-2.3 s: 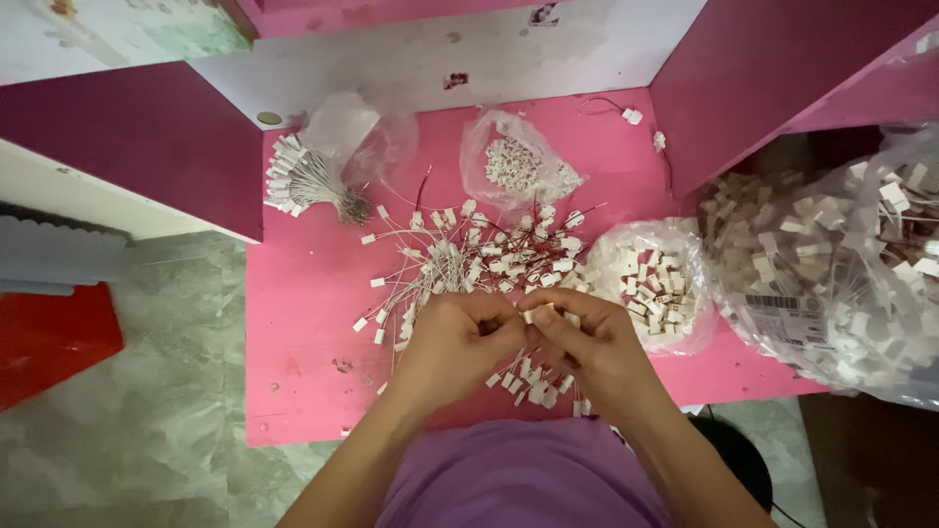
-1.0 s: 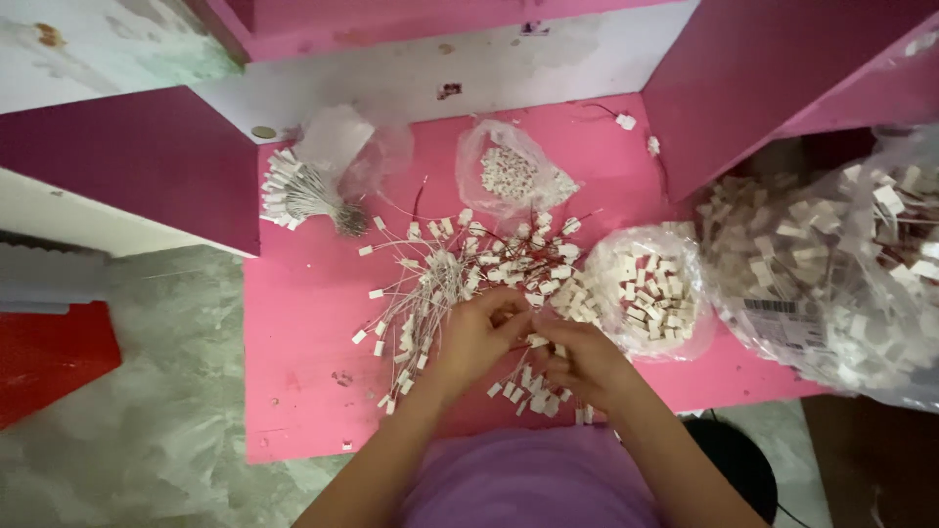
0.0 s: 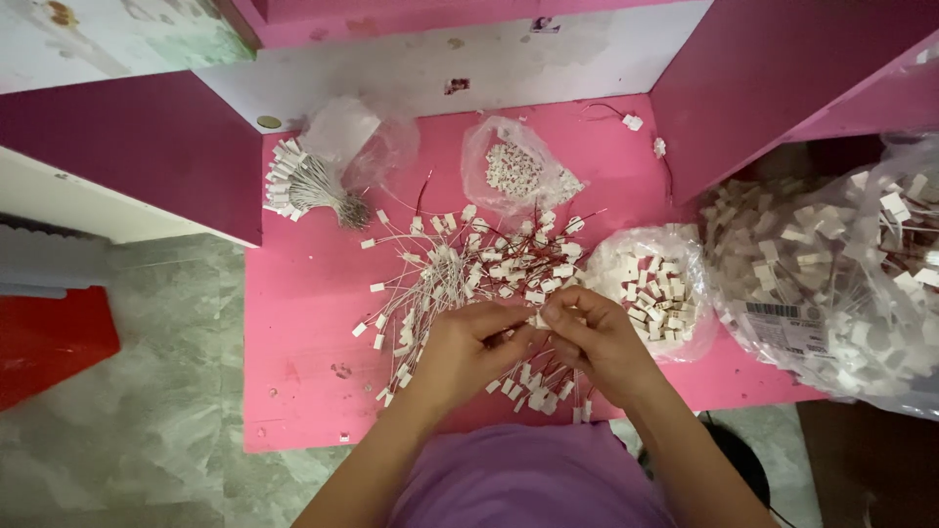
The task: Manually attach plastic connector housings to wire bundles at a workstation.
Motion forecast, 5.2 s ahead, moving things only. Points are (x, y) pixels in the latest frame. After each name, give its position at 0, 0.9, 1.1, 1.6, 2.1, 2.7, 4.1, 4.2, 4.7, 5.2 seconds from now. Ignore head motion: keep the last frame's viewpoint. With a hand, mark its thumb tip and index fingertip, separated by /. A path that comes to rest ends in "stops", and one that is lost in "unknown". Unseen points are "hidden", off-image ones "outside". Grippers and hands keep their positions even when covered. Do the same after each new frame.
red wire lead with white connector housing: (538, 329) (512, 370) (507, 376) (458, 384) (485, 407) (537, 336) (535, 353) (536, 355) (537, 330) (569, 345)
white wire lead with plug: hidden hidden (393, 333) (434, 345) (458, 338) (512, 290) (520, 314) (521, 315) (503, 334) (531, 351)
left hand: (528, 336)/(529, 308) (391, 315)/(386, 315) (396, 320)/(385, 317) (433, 320)/(444, 323) (467, 277)/(478, 279) (503, 304)/(511, 300) (518, 329)/(513, 345) (519, 326)/(515, 344) (496, 291)/(503, 293) (506, 320)/(503, 310)
right hand: (553, 311)/(550, 316) (525, 315)/(527, 332) (513, 320)/(521, 341) (449, 336)/(445, 350) (466, 379)/(465, 381) (547, 288)/(539, 293) (541, 303)/(532, 303) (538, 301)/(530, 303) (570, 292)/(556, 307) (601, 300)/(589, 321)

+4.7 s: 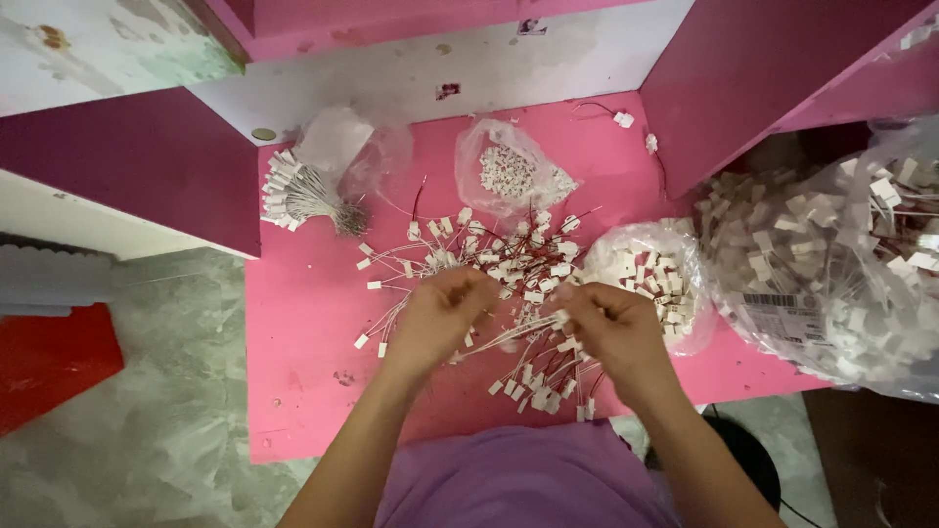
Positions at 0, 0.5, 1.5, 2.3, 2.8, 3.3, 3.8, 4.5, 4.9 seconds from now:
red wire lead with white connector housing: (540, 331) (572, 345) (552, 339) (555, 339) (553, 324) (552, 328) (558, 380) hidden hidden
white wire lead with plug: (506, 337) (534, 353) (519, 353) (529, 348) (525, 322) (530, 331) (532, 373) hidden hidden
red wire lead with white plug: hidden hidden hidden hidden hidden hidden hidden (535, 235) (544, 265)
left hand: (498, 295)/(505, 296) (509, 323)/(506, 313) (537, 310)/(542, 305) (543, 316)/(549, 293) (548, 331)/(552, 306) (552, 339)/(549, 320) (507, 330)/(502, 322) (515, 233)/(520, 231) (539, 267)/(552, 248)
right hand: (571, 293)/(557, 308) (602, 300)/(591, 322) (554, 309)/(544, 312) (561, 305)/(549, 311) (565, 299)/(563, 312) (558, 306)/(567, 327) (569, 358)/(570, 376) (593, 336)/(591, 329) (564, 285)/(562, 300)

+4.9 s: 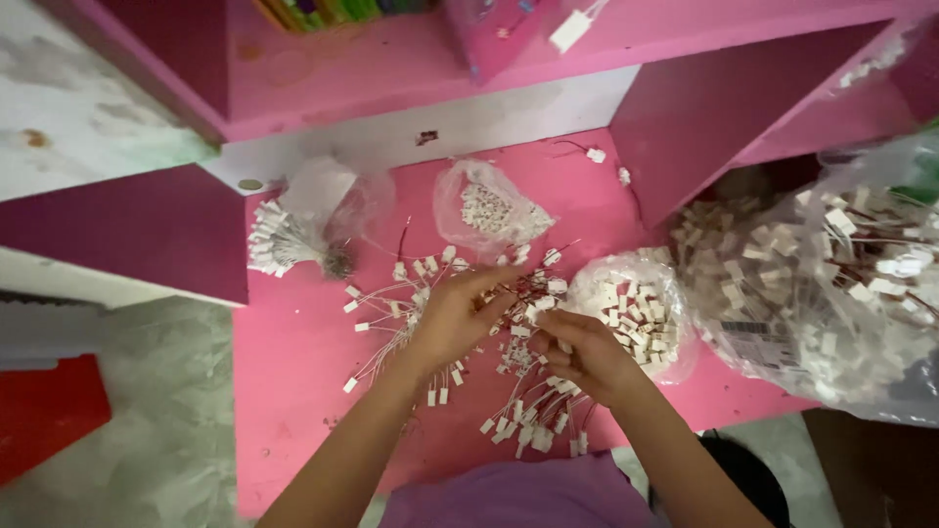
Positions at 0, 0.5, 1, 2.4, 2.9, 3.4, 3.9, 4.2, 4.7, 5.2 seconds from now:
red wire lead with white plug: (522, 298) (513, 327) (509, 345) (489, 424) (476, 419) (473, 429) (479, 421) stops
white plastic connector housing: hidden hidden hidden (535, 354) (537, 340) (544, 342) (528, 343) (532, 343) (531, 350) (513, 353)
left hand: (516, 301)/(528, 282) (499, 325)/(504, 313) (483, 309)/(495, 310) (522, 372)/(544, 386) (495, 361)/(518, 375) (508, 383)/(521, 402) (504, 370)/(515, 386) (507, 376)/(518, 389) stops
right hand: (543, 316)/(543, 331) (526, 338)/(524, 352) (516, 358)/(514, 372) (537, 343)/(531, 352) (547, 337)/(521, 314) (563, 337)/(545, 329) (549, 348)/(543, 340) (545, 338)/(520, 323) (544, 336)/(529, 333) (522, 349)/(506, 347)

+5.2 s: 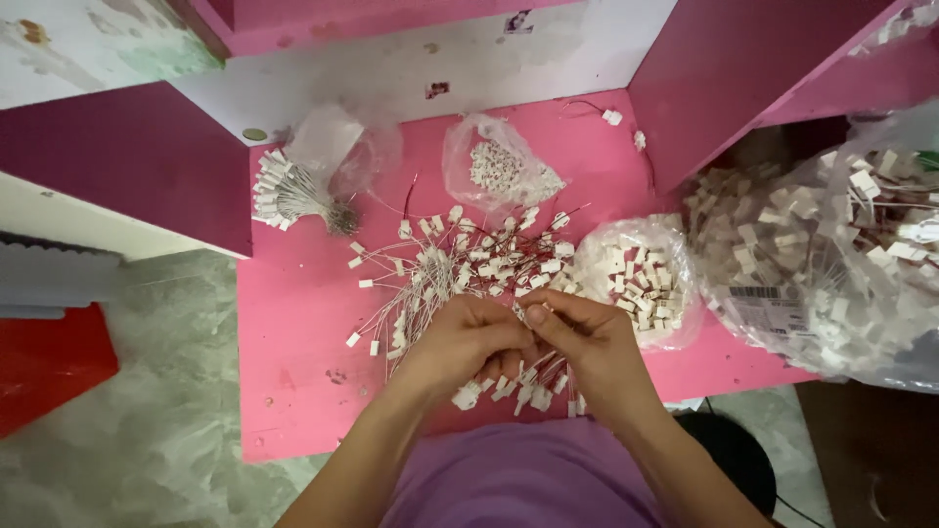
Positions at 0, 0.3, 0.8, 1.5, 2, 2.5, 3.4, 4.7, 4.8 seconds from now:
red wire lead with white plug: (481, 381) (486, 371) (542, 326) (544, 345) (532, 340) (535, 339) (506, 352) (497, 411) (515, 414)
white plastic connector housing: (525, 315) (532, 316) (569, 306) (548, 312) (532, 317) (541, 307) (535, 325) (514, 355) (519, 354)
white wire lead with plug: hidden hidden hidden hidden hidden hidden (388, 340) (476, 323) (478, 326)
left hand: (522, 336)/(528, 357) (523, 329)/(534, 350) (497, 304)/(499, 312) (495, 310)/(489, 295) (520, 307)/(524, 289) (534, 320)/(533, 303) (386, 335)/(377, 338) (465, 318)/(475, 313) (466, 319)/(477, 314)
right hand: (536, 312)/(518, 309) (550, 307)/(532, 299) (579, 303)/(569, 302) (543, 320)/(538, 327) (540, 303)/(529, 307) (556, 296)/(551, 294) (537, 303)/(528, 316) (490, 329)/(475, 345) (494, 327)/(481, 348)

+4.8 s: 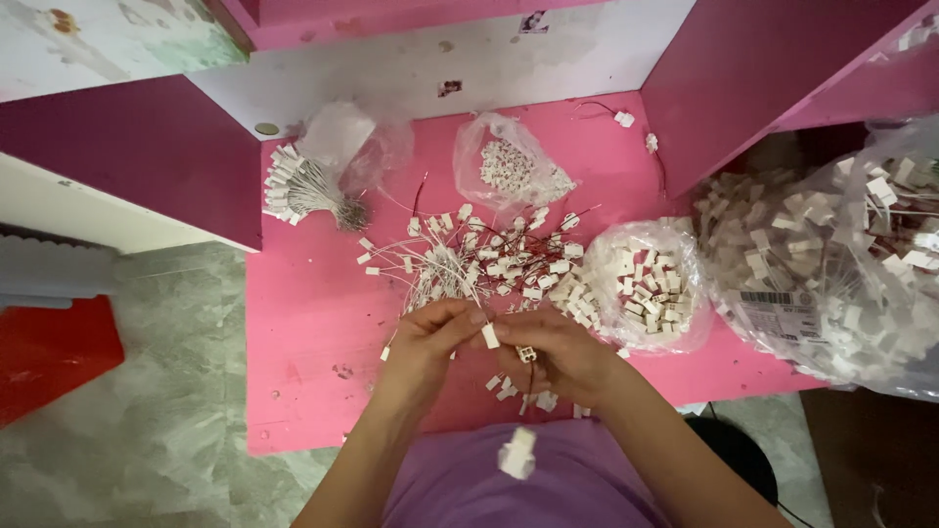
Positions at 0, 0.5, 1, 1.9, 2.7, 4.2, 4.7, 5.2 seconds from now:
red wire lead with white plug: (522, 414) (542, 417) (550, 345) (504, 286) (523, 321) (519, 303) (538, 346) (584, 326)
white plastic connector housing: (527, 353) (539, 354) (560, 326) (550, 306) hidden (568, 314) (573, 321) (621, 317)
white wire lead with plug: (486, 326) (478, 320) (523, 302) (524, 328) (518, 318) (533, 330) (528, 336) (564, 337)
left hand: (475, 318)/(485, 313) (470, 256)/(477, 253) (515, 316)/(519, 315) (513, 334)/(511, 340) (525, 325)/(509, 330) (505, 344)/(508, 345) (499, 322)/(496, 348) (499, 322)/(499, 318)
right hand: (503, 327)/(489, 347) (521, 324)/(504, 330) (549, 292)/(539, 293) (562, 282)/(544, 298) (526, 304)/(517, 315) (589, 299)/(571, 293) (590, 298)/(576, 309) (635, 298)/(621, 304)

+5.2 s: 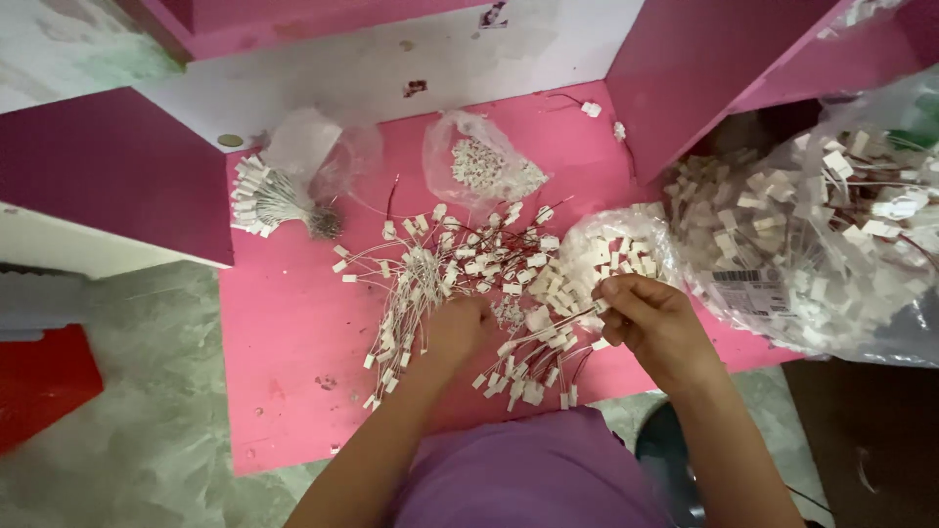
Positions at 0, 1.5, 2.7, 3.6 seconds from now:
red wire lead with white plug: (565, 317) (517, 345) (531, 355) (539, 376)
white plastic connector housing: (600, 305) (518, 315) (525, 319) hidden
white wire lead with plug: (546, 330) (498, 360) (498, 328) (527, 386)
left hand: (485, 319)/(485, 315) (511, 318)/(515, 300) (515, 335)/(515, 309) (540, 348)/(545, 350)
right hand: (612, 286)/(600, 292) (529, 298)/(520, 304) (539, 301)/(529, 308) (554, 348)/(533, 352)

